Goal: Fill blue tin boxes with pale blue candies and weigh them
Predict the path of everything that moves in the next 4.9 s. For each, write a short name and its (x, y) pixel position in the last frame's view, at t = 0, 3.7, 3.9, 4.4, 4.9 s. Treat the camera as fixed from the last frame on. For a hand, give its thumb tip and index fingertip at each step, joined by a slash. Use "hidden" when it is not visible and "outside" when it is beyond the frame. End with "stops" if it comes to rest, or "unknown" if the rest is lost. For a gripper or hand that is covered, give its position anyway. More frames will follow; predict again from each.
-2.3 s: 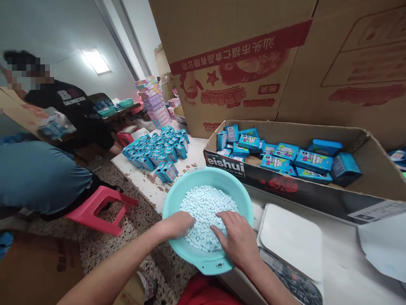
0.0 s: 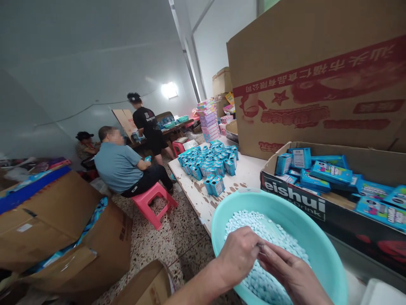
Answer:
blue tin box: (381, 213) (381, 213) (378, 203) (369, 227) (353, 266)
right hand: (264, 245)/(256, 240) (389, 172)/(391, 169) (381, 214)/(380, 199) unknown

